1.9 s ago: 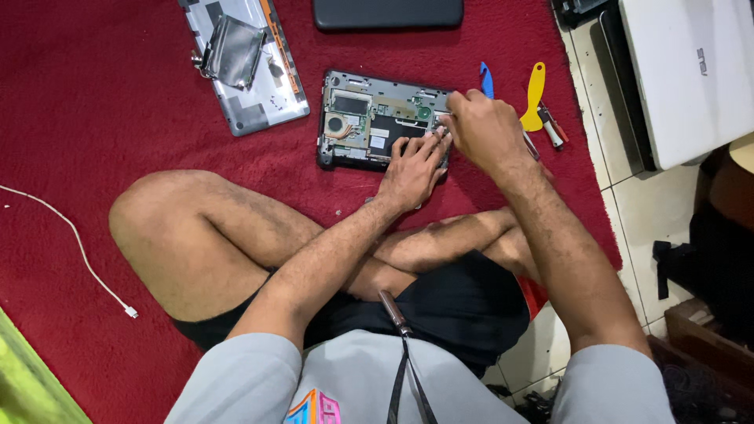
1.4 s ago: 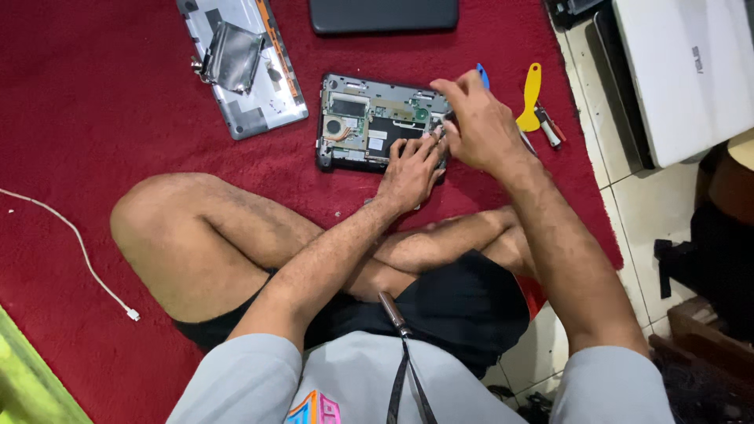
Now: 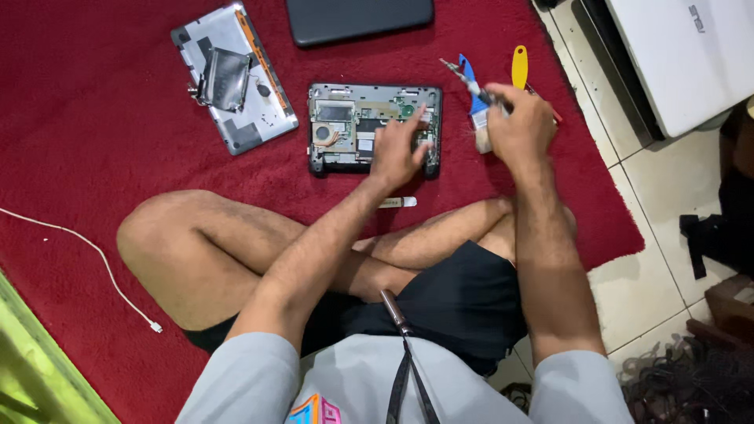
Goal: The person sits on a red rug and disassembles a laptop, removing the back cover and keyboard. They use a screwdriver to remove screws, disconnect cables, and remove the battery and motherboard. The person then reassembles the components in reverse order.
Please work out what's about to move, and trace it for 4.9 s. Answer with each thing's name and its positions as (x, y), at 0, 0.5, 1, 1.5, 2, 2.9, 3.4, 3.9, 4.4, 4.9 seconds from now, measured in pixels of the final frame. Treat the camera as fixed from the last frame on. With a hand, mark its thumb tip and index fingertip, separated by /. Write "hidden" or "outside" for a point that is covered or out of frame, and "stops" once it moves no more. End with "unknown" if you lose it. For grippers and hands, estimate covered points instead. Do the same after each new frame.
precision screwdriver with grey and black handle: (476, 90) (457, 106) hidden hidden hidden hidden hidden hidden hidden hidden
left hand: (428, 147)/(424, 107) (424, 127)/(429, 115) (423, 127)/(427, 113) (420, 130)/(421, 123) (423, 127)/(419, 125) (421, 118)/(420, 110) (421, 124)/(418, 113) stops
right hand: (493, 108)/(487, 89) (448, 133)/(443, 125) (436, 133)/(436, 117) (435, 128)/(430, 117) (437, 125)/(433, 118) (433, 126)/(434, 120) (432, 126)/(431, 122) (432, 125)/(432, 121) (431, 123)/(432, 118) (438, 127)/(437, 120)

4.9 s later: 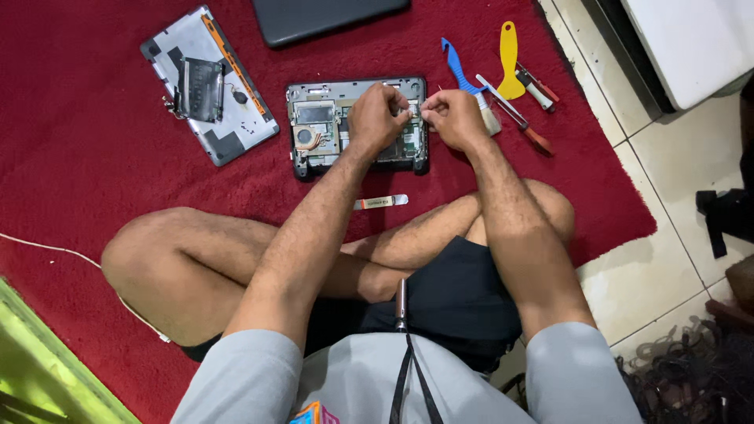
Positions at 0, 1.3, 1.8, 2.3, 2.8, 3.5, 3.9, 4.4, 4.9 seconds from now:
right hand: (425, 115)/(423, 108) (421, 110)/(419, 103) (416, 116)/(414, 103) (411, 113)/(408, 104) (411, 113)/(410, 106) (411, 116)/(409, 109) stops

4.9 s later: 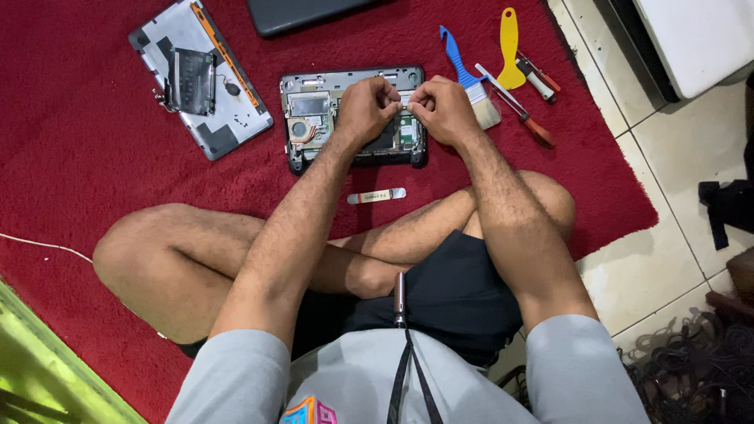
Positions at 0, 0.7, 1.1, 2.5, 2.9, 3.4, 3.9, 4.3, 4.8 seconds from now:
precision screwdriver with grey and black handle: hidden hidden hidden hidden hidden (443, 96) (452, 84) (458, 99) (432, 92)
left hand: (401, 106)/(395, 102) (403, 106)/(396, 103) (403, 107)/(397, 104) (408, 105)/(401, 103) (407, 104)/(401, 105) (319, 105)/(312, 95) (239, 128)/(238, 126) (235, 110)/(237, 104) (241, 95)/(241, 93)
right hand: (410, 103)/(411, 105) (411, 104)/(412, 105) (408, 105)/(412, 105) (416, 100)/(421, 99) (418, 99)/(421, 97) (438, 118)/(448, 103) (456, 99)/(461, 86) (442, 111)/(456, 84) (434, 112)/(449, 86)

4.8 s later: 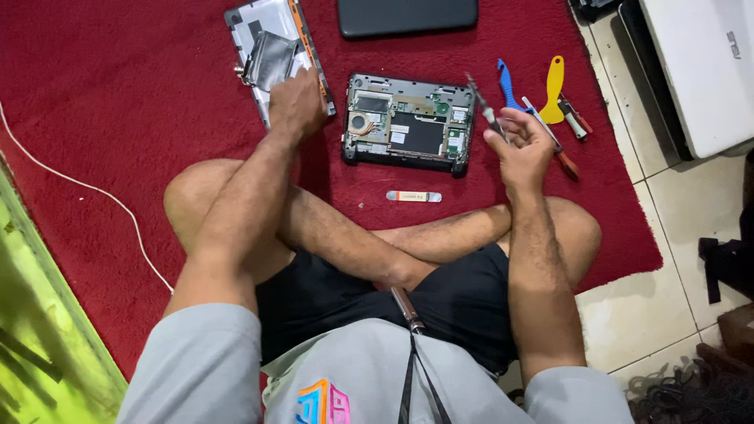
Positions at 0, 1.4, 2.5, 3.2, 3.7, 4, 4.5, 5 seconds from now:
precision screwdriver with grey and black handle: (488, 113) (464, 134) (454, 84) (445, 79) stops
left hand: (314, 86)/(313, 85) (405, 128)/(403, 130) (405, 147)/(399, 114) (390, 114)/(386, 116) (285, 97)/(289, 100) (295, 97)/(298, 92) (336, 89)/(330, 91) (376, 105)/(375, 96)
right hand: (485, 130)/(503, 110) (467, 130)/(468, 127) (454, 84)/(454, 78) (447, 84)/(437, 44) (441, 70)/(448, 60) (443, 80)/(430, 42) (454, 76)/(437, 24) (436, 69)/(441, 51)

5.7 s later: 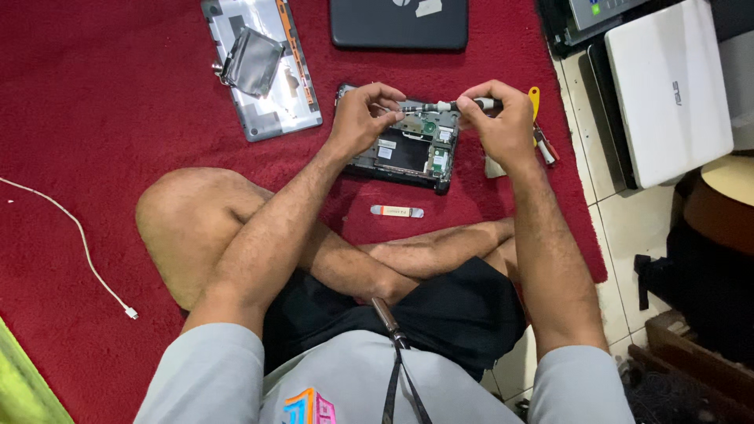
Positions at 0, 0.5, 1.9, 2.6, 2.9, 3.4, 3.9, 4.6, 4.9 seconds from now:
precision screwdriver with grey and black handle: (454, 106) (463, 113) (477, 102) (478, 102) (481, 103) (481, 105) (479, 101) stops
left hand: (402, 116)/(405, 96) (406, 125)/(407, 104) (395, 141)/(393, 111) (266, 112)/(282, 105) (275, 101)/(276, 108) (287, 102)/(288, 93) (331, 87)/(317, 104) (361, 105)/(355, 107) (350, 93)/(343, 114)
right hand: (452, 101)/(458, 97) (461, 116)/(465, 106) (476, 98)/(480, 76) (480, 98)/(484, 67) (482, 103)/(483, 71) (484, 90)/(492, 75) (481, 107)/(490, 48) (482, 103)/(485, 52) (472, 88)/(484, 72)

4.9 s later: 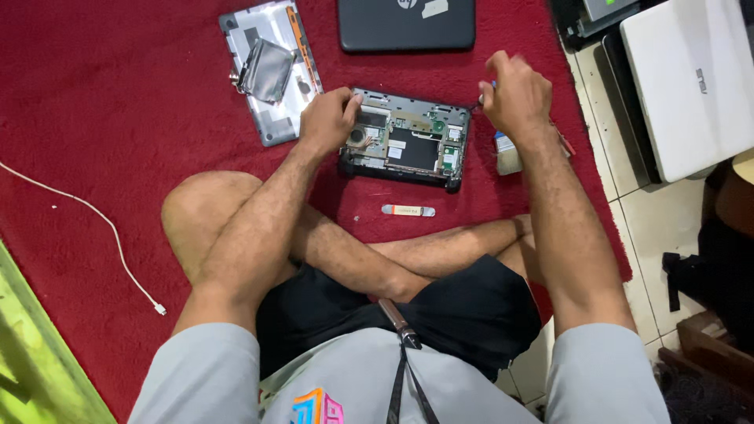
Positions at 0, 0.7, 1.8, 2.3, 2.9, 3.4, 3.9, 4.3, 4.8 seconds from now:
precision screwdriver with grey and black handle: (483, 99) (483, 101) (424, 95) (419, 98) (413, 90) (402, 89) stops
left hand: (359, 95)/(353, 115) (354, 91)/(348, 112) (376, 110)/(377, 108) (376, 113)/(379, 115) (360, 127)/(359, 105) (358, 130)/(360, 107) (360, 127)/(360, 106) (279, 109)/(283, 106) (292, 112)/(286, 107)
right hand: (480, 85)/(491, 68) (483, 89)/(490, 73) (427, 87)/(428, 80) (420, 93)/(422, 86) (406, 88)/(417, 80) (398, 86)/(405, 81) (402, 85)/(390, 59) (402, 95)/(387, 55) (398, 89)/(389, 58)

